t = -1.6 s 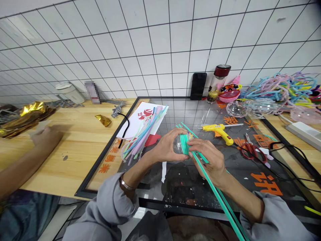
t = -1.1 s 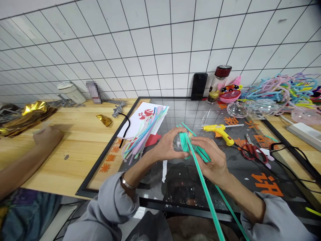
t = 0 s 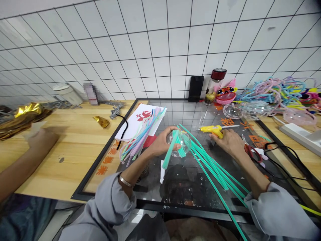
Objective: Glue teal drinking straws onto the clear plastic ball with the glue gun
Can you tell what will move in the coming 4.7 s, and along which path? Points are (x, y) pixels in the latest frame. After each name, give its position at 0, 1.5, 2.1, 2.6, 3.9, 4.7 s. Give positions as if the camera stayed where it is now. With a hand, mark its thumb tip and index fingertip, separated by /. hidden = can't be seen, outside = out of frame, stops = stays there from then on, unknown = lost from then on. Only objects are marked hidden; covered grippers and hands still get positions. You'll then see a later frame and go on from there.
yellow hot glue gun: (214, 131) (203, 128) stops
right hand: (210, 134)/(220, 135) (199, 138)/(206, 136) (198, 139)/(206, 137) (198, 139)/(207, 139) (199, 138)/(211, 142) (198, 139)/(211, 142)

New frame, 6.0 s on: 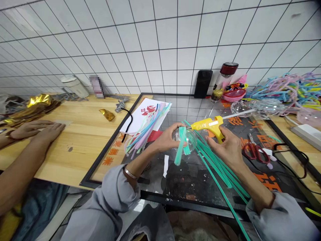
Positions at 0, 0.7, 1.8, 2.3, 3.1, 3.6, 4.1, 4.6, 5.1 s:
yellow hot glue gun: (211, 125) (210, 125) (210, 126) (210, 126) (211, 127) (211, 126) (212, 126) (215, 124) (218, 123)
right hand: (207, 136)/(217, 139) (208, 136)/(216, 139) (208, 136)/(214, 137) (208, 136)/(214, 138) (209, 136)/(214, 137) (209, 136)/(214, 137) (209, 135)/(214, 135) (211, 134)/(217, 136) (213, 131)/(219, 135)

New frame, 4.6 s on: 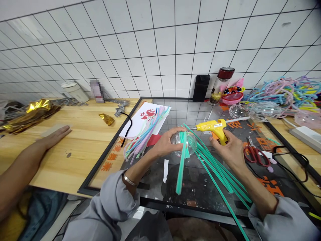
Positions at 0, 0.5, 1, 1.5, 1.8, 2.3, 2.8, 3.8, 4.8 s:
clear plastic ball with teal straws attached: (184, 144) (183, 143) (183, 143) (185, 148) (186, 149) stops
left hand: (186, 147)/(187, 132) (185, 144)/(187, 132) (185, 145)/(189, 132) (187, 145)/(189, 135) (189, 149)/(191, 137) (192, 158)/(196, 144) (190, 158)/(196, 140) (193, 155)/(196, 143) (193, 155)/(198, 142)
right hand: (210, 137)/(216, 140) (212, 134)/(218, 138) (214, 136)/(223, 135) (194, 155)/(196, 131) (193, 159)/(193, 134) (196, 162)/(187, 160) (199, 166)/(188, 162) (198, 162)/(190, 158) (198, 163)/(190, 159)

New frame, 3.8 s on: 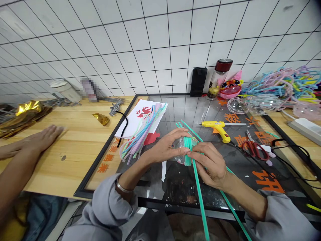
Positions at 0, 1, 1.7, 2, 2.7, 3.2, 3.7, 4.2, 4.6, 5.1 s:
clear plastic ball with teal straws attached: (185, 149) (185, 149) (186, 148) (184, 144) stops
yellow hot glue gun: (217, 127) (217, 127) (217, 127) (217, 127) (215, 126) (218, 118) (212, 125) stops
left hand: (191, 153)/(194, 140) (191, 153)/(196, 139) (190, 166)/(195, 138) (188, 153)/(188, 131) (186, 149)/(185, 131) (187, 147)/(185, 130) (187, 147)/(185, 129) (187, 149)/(188, 131) stops
right hand: (197, 160)/(187, 156) (196, 160)/(188, 157) (196, 158)/(188, 155) (201, 149)/(197, 140) (213, 131)/(222, 130) (217, 127)/(220, 125) (209, 134)/(217, 134) (210, 134)/(216, 133) (210, 135)/(216, 135) (210, 134)/(218, 137)

